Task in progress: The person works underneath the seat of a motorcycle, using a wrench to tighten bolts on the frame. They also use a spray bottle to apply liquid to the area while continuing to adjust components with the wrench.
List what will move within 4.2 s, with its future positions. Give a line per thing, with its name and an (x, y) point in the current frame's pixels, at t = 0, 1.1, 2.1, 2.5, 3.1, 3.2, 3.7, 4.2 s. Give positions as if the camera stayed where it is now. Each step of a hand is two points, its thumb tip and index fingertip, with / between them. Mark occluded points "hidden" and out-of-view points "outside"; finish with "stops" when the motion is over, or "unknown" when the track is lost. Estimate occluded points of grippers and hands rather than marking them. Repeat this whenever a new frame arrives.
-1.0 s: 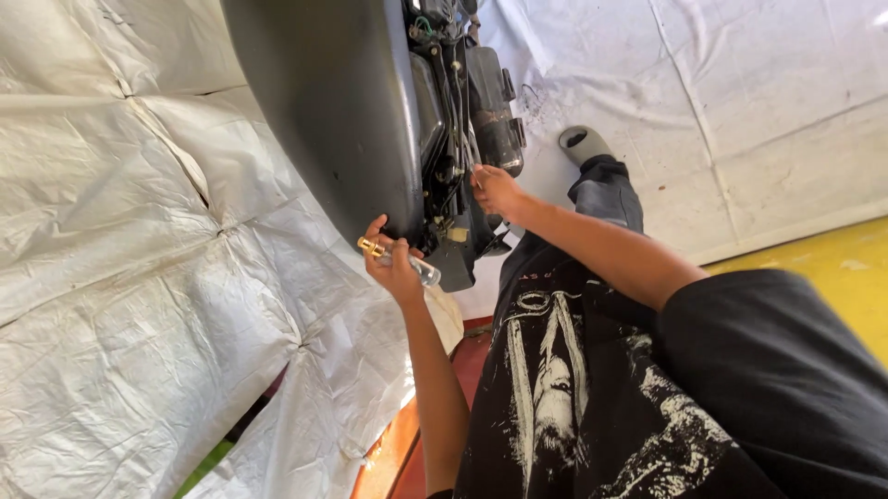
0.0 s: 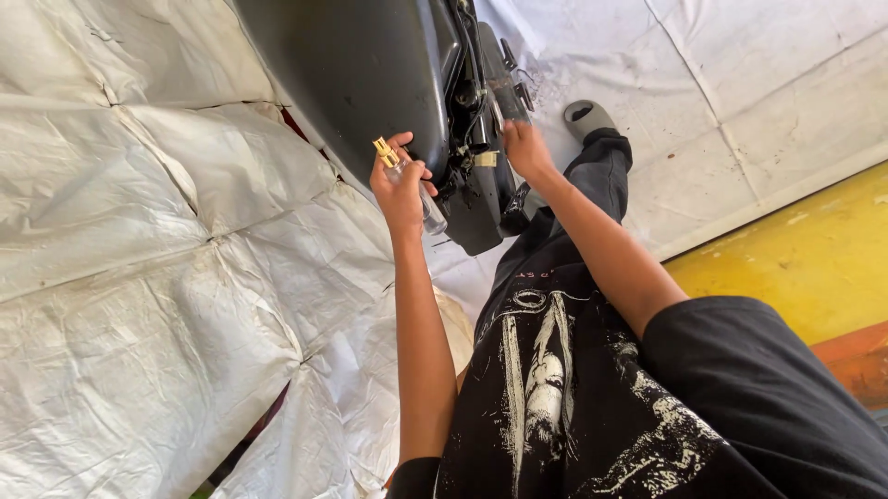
clear spray bottle with gold nozzle: (413, 190) (416, 194) (413, 176) (419, 171) (430, 141) (435, 134) hidden hidden
slim toothbrush-like tool: (497, 111) (492, 120) (495, 111) (497, 118) outside (472, 47) outside outside
left hand: (420, 162)/(407, 135) (423, 172)/(413, 143) (404, 152)/(394, 159) (410, 146)/(400, 155) (410, 113)/(412, 121) (417, 100)/(422, 114) (443, 54)/(493, 71) (451, 68)/(493, 78)
right hand: (505, 124)/(504, 146) (505, 133)/(498, 152) (512, 112)/(506, 116) (532, 127)/(524, 129) (472, 1)/(478, 16) (485, 36)/(490, 50) outside outside

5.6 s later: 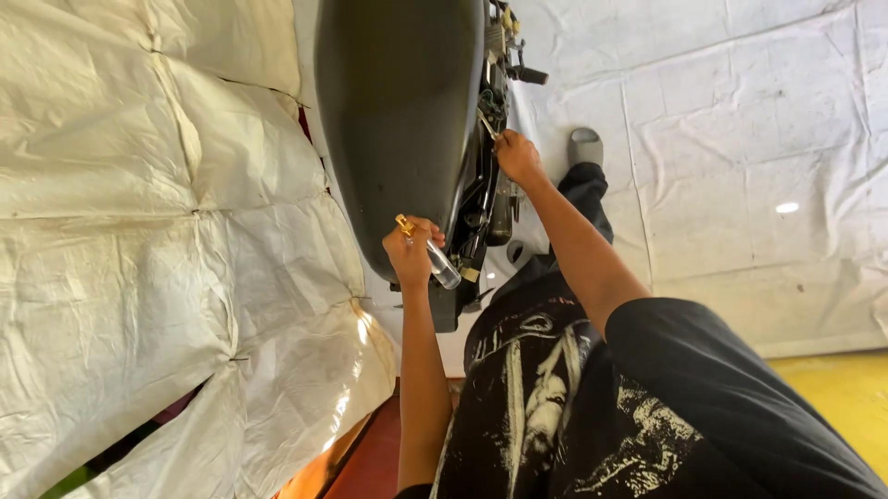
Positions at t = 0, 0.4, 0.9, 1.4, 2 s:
slim toothbrush-like tool: (488, 128) (488, 126) (488, 148) (480, 161) (484, 173)
right hand: (497, 136)/(495, 150) (499, 139)/(492, 153) (504, 162)/(492, 175) (492, 174)/(485, 191) (495, 192)/(496, 201)

